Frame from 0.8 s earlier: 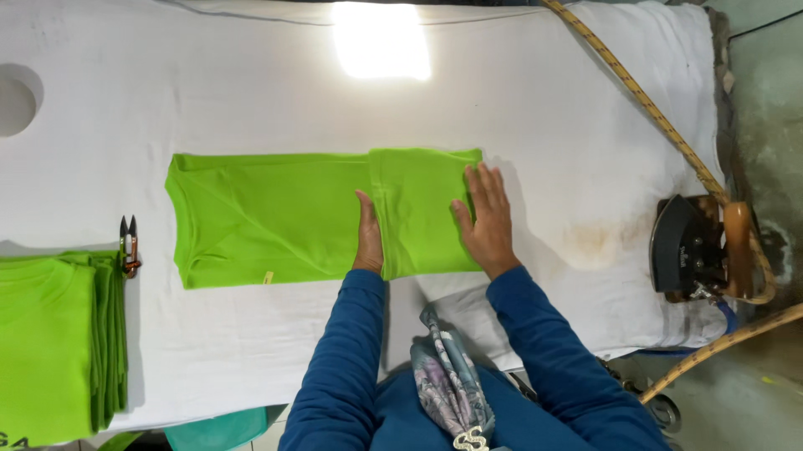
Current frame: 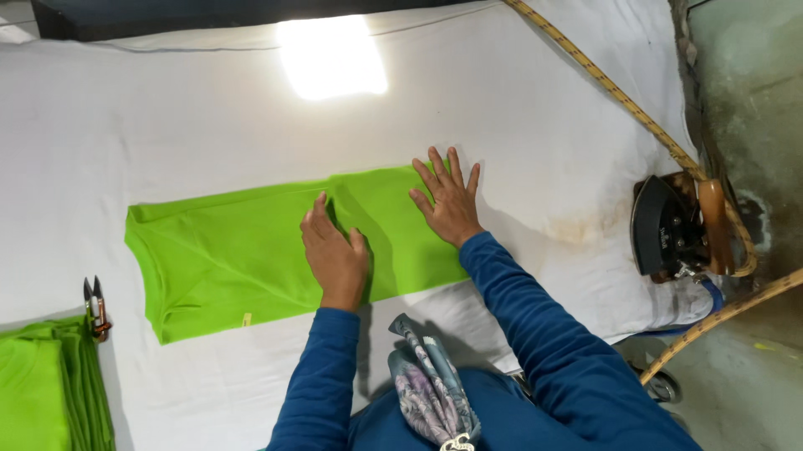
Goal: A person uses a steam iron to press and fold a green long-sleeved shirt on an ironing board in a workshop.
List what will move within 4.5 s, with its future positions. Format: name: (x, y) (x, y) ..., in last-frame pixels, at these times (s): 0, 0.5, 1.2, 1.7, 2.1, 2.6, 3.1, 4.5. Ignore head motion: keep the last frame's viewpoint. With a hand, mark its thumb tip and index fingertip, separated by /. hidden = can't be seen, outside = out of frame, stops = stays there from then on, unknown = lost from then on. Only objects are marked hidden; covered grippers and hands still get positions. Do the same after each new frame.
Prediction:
green shirt: (299, 251) (302, 242) (283, 252) (204, 275) (197, 272) (190, 265) (198, 265) (209, 269)
left hand: (356, 235)/(327, 202) (399, 248)/(362, 210) (426, 272)/(413, 232) (188, 329)/(196, 298) (177, 325)/(188, 295) (166, 322)/(173, 294) (164, 335)/(97, 337) (157, 338)/(157, 341)
right hand: (411, 199)/(414, 166) (457, 219)/(466, 212) (466, 222)/(460, 230) (201, 208)/(236, 213) (246, 212)/(249, 189) (264, 318)/(257, 322) (269, 332)/(267, 329) (192, 217)/(189, 184)

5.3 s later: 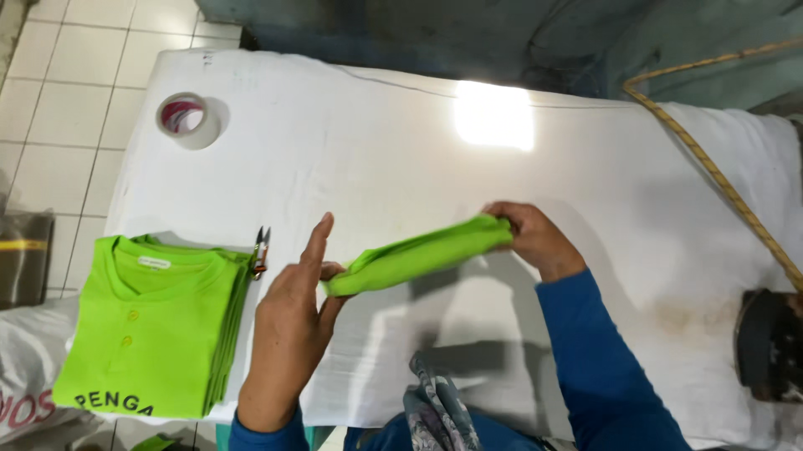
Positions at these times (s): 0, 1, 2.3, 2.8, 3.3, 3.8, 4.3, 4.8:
green shirt: (420, 254) (591, 285) (598, 284) (580, 289) (635, 290) (576, 283) (560, 301) (572, 283)
black steam iron with wooden handle: (770, 341) (770, 341) (770, 341) (783, 351) (771, 345) (644, 303) (522, 242) (575, 342)
left hand: (347, 302)/(334, 232) (556, 269)/(553, 240) (571, 298)/(555, 250) (516, 235)/(516, 228) (545, 293)/(538, 266) (493, 316)/(476, 305) (483, 303)/(478, 305) (481, 300)/(475, 303)
right hand: (483, 252)/(480, 232) (590, 294)/(613, 270) (619, 382)/(607, 366) outside outside (687, 316)/(690, 282) (561, 253)/(554, 231) (616, 379)/(604, 358)

